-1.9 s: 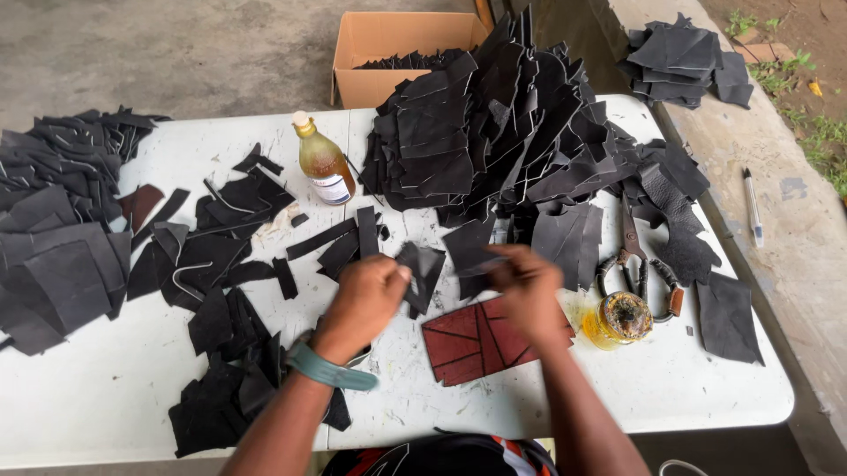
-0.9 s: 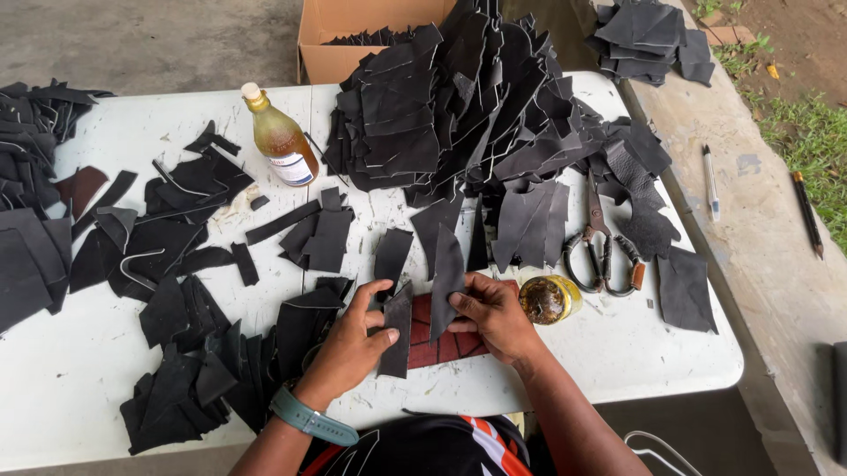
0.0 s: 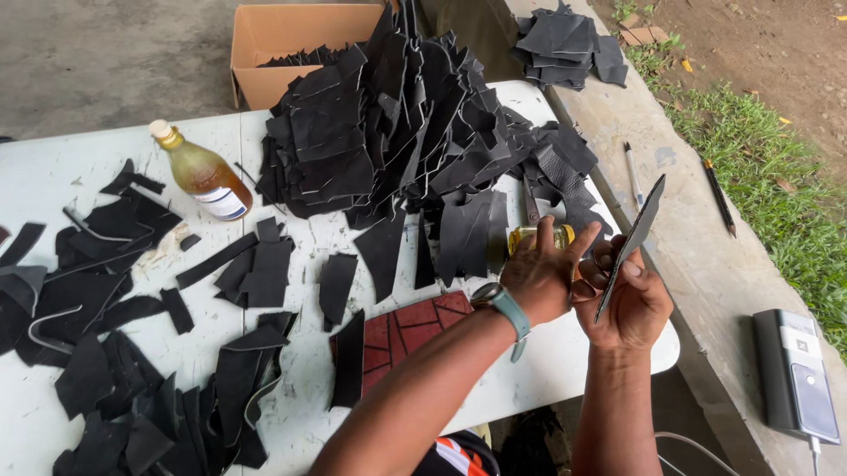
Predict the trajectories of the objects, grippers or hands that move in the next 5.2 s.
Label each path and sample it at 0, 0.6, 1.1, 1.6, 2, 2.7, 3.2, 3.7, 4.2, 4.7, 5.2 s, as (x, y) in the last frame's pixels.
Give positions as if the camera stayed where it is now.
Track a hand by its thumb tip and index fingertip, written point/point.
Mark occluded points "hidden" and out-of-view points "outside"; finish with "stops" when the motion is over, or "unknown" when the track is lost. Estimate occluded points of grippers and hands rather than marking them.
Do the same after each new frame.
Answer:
small yellow glue jar: (540, 239) (541, 151) (550, 155) (546, 177) (521, 186) stops
long pointed black leather piece: (633, 243) (607, 234) (546, 262) (599, 229) (620, 246) (392, 351) (383, 358) (368, 362) (362, 366) stops
black leather trapezoid piece: (348, 360) (348, 360) (348, 360) (348, 360) (348, 360) (332, 357) (334, 360) stops
left hand: (591, 289)/(593, 223) (536, 183)/(535, 136) (544, 181)/(545, 142) (538, 206)/(551, 158) (390, 202)/(390, 160) (338, 356)/(325, 317) (336, 356)/(334, 323) stops
right hand: (633, 269)/(616, 244) (600, 252)/(603, 247) (553, 276)/(549, 271) (588, 246)/(589, 241) (605, 267)/(611, 279) (407, 349)/(414, 318) (400, 414)/(392, 382) (383, 413)/(384, 368) (378, 417)/(376, 352) (397, 417)/(387, 328) (370, 411)/(365, 359)

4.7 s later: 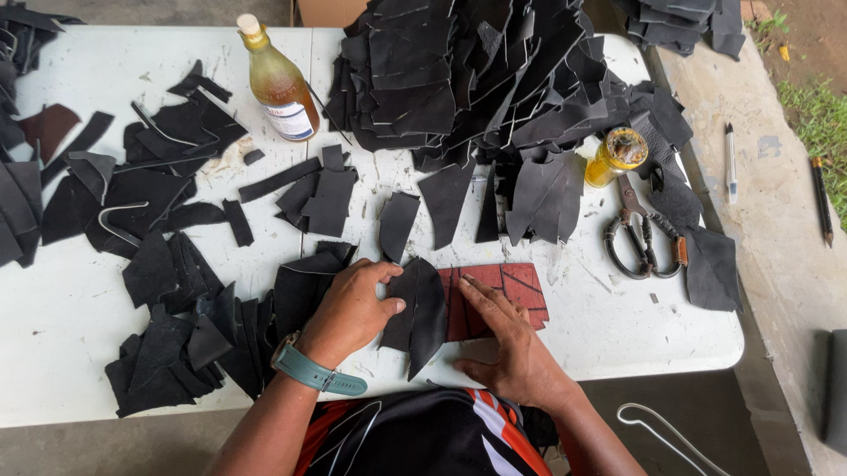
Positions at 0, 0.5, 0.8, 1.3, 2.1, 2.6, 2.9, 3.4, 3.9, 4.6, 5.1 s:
long pointed black leather piece: (426, 315) (427, 314) (429, 317) (425, 315) (454, 307) (449, 310) (457, 312) (452, 324) (450, 316) (442, 310) (449, 257)
black leather trapezoid piece: (398, 308) (401, 308) (404, 308) (402, 307) (425, 298) (421, 313) (429, 314) (426, 328) (421, 317) (417, 314) (415, 247)
left hand: (401, 304)/(398, 269) (402, 304)/(400, 269) (401, 302)/(400, 265) (401, 297)/(396, 266) (426, 306)/(432, 268) (426, 290)/(433, 263) (432, 285)/(440, 258) (438, 262)/(442, 258) (429, 260)/(433, 257) (421, 252)/(420, 238) (421, 293)/(429, 283)
right hand: (460, 368)/(461, 280) (434, 358)/(434, 307) (434, 355)/(435, 307) (441, 345)/(446, 286) (449, 313)/(446, 277) (446, 309)/(446, 287) (453, 297)/(451, 279) (454, 280)/(455, 275) (451, 268)/(447, 263) (443, 288)/(450, 259) (453, 301)/(440, 284)

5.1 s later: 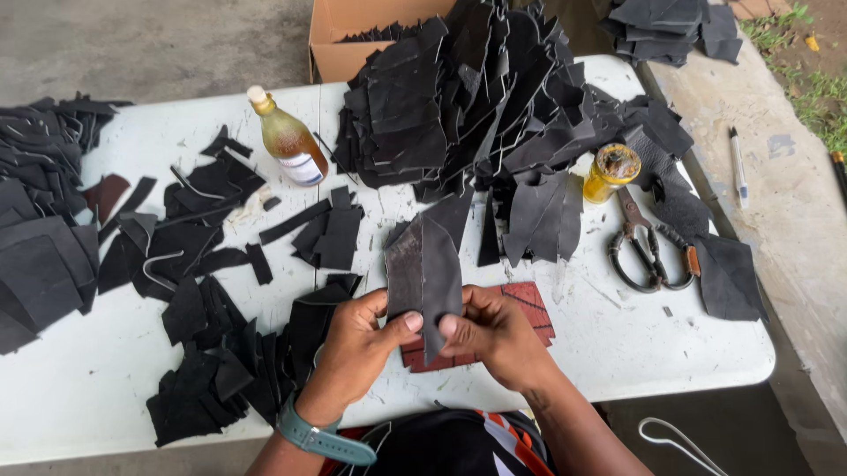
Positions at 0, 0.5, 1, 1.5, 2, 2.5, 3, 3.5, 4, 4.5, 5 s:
long pointed black leather piece: (441, 282) (441, 288) (444, 284) (442, 279) (442, 274) (461, 286) (467, 322) (467, 316) stops
black leather trapezoid piece: (404, 275) (403, 280) (407, 277) (406, 273) (407, 275) (429, 288) (446, 309) (448, 304) stops
left hand: (417, 316)/(426, 307) (419, 324)/(414, 295) (420, 317)/(408, 302) (417, 319)/(408, 286) (426, 302)/(420, 278) (441, 330)/(444, 311) (447, 334)/(442, 277) (450, 341)/(447, 296) stops
right hand: (446, 321)/(437, 307) (443, 326)/(439, 321) (442, 321)/(436, 317) (440, 324)/(436, 315) (435, 308)/(445, 303) (452, 322)/(452, 318) (480, 309)/(474, 297) (472, 301)/(469, 302) stops

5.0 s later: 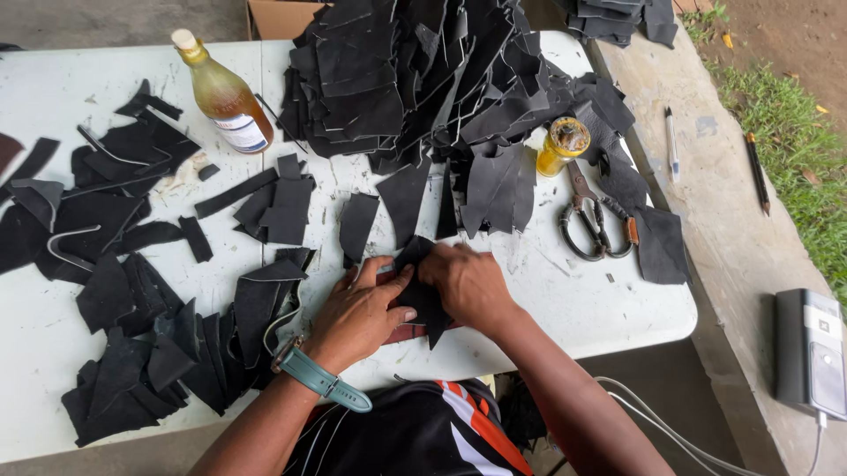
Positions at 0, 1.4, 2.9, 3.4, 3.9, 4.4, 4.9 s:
red template with black lines: (410, 331) (410, 331) (437, 289) (437, 292) (436, 295) (433, 296) (400, 311)
long pointed black leather piece: (429, 294) (455, 327) (356, 293) (355, 303) (354, 306) (346, 313) (331, 288)
black leather trapezoid piece: (410, 278) (421, 266) (385, 295) (382, 304) (381, 307) (377, 312) (365, 290)
left hand: (411, 316)/(406, 271) (427, 299)/(433, 293) (344, 273)/(337, 269) (344, 286)/(337, 259) (342, 287)/(332, 266) (342, 289)/(333, 273) (327, 264)/(323, 250)
right hand: (432, 284)/(424, 285) (457, 318)/(473, 254) (464, 271)/(468, 257) (458, 273)/(462, 258) (456, 274)/(460, 257) (456, 276)/(459, 256) (452, 296)/(472, 258)

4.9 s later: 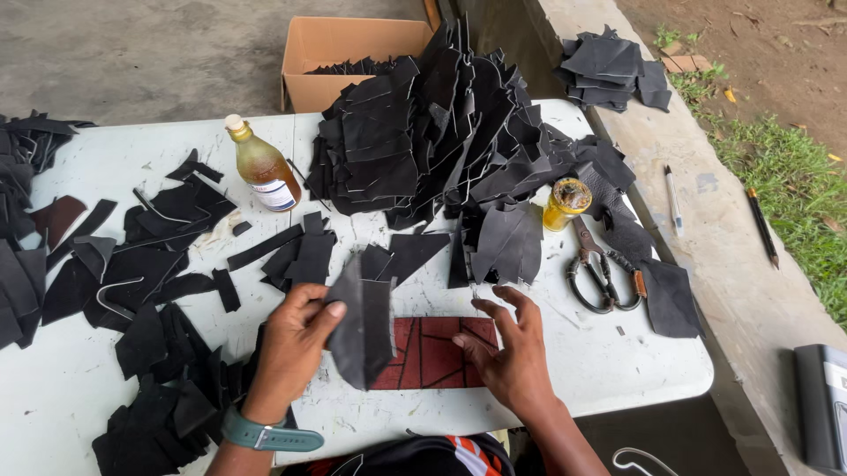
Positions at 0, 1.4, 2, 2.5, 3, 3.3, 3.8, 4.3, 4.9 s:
long pointed black leather piece: (347, 324) (500, 248) stops
black leather trapezoid piece: (377, 328) (514, 259) stops
wide triangular black leather piece: (413, 253) (394, 250) (402, 240) (375, 300) (378, 300) (367, 327) (369, 334) stops
thin triangular black leather strip: (455, 262) (455, 262) (455, 262) (455, 262) (433, 246) (417, 315) (408, 350) (396, 344) (390, 344)
small curved black leather piece: (375, 260) (357, 260) (368, 252) (357, 266) stops
left hand: (346, 305)/(343, 293) (373, 275)/(378, 272) (370, 273)/(375, 250) (357, 281)/(358, 269) (364, 299)/(358, 303) (351, 326)/(350, 296) (357, 334)/(351, 306) stops
right hand: (462, 338)/(480, 301) (397, 263)/(394, 223) (434, 236)/(419, 220) (441, 260)/(461, 250) (439, 255)/(447, 244) (421, 341)/(431, 322) (408, 395)/(408, 367) (390, 392)/(388, 365) (389, 394)/(383, 376)

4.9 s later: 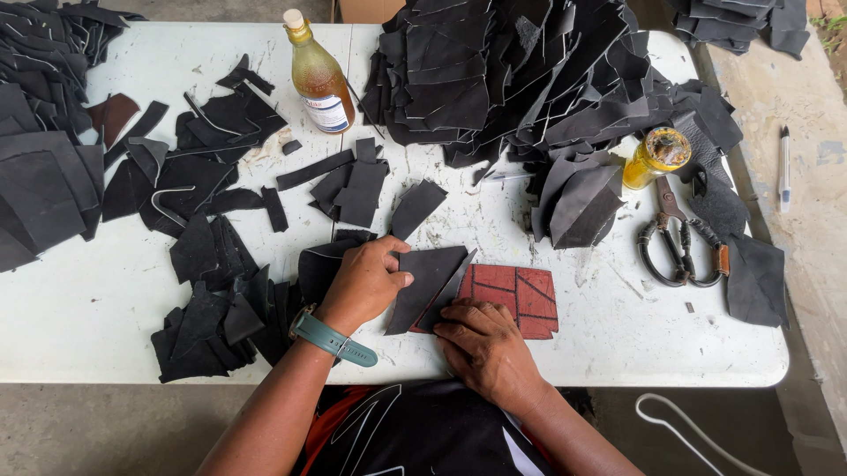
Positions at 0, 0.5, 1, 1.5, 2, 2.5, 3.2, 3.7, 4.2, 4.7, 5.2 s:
wide triangular black leather piece: (425, 280) (423, 279) (422, 280) (425, 280) (420, 282) (451, 255) (450, 226) (442, 230) (451, 235) (439, 223) (442, 233)
thin triangular black leather strip: (446, 294) (443, 291) (442, 306) (440, 302) (436, 304) (484, 269) (492, 243) (491, 251) (494, 255) (530, 290) (487, 252)
left hand: (410, 278)/(406, 249) (410, 276)/(404, 248) (409, 278)/(403, 251) (409, 278)/(404, 251) (403, 279)/(395, 245) (434, 270)/(435, 247) (460, 287)/(462, 256) (469, 287)/(459, 265) (467, 278)/(478, 258) (467, 268)/(471, 255) (463, 275)/(450, 295)
right hand: (440, 344)/(436, 325) (434, 346)/(428, 326) (439, 353)/(440, 342) (433, 351)/(430, 339) (472, 318)/(471, 305) (472, 302)/(473, 262) (488, 295)/(486, 273) (482, 296)/(485, 284) (497, 284)/(489, 279) (500, 289)/(500, 278) (485, 279)/(485, 276)

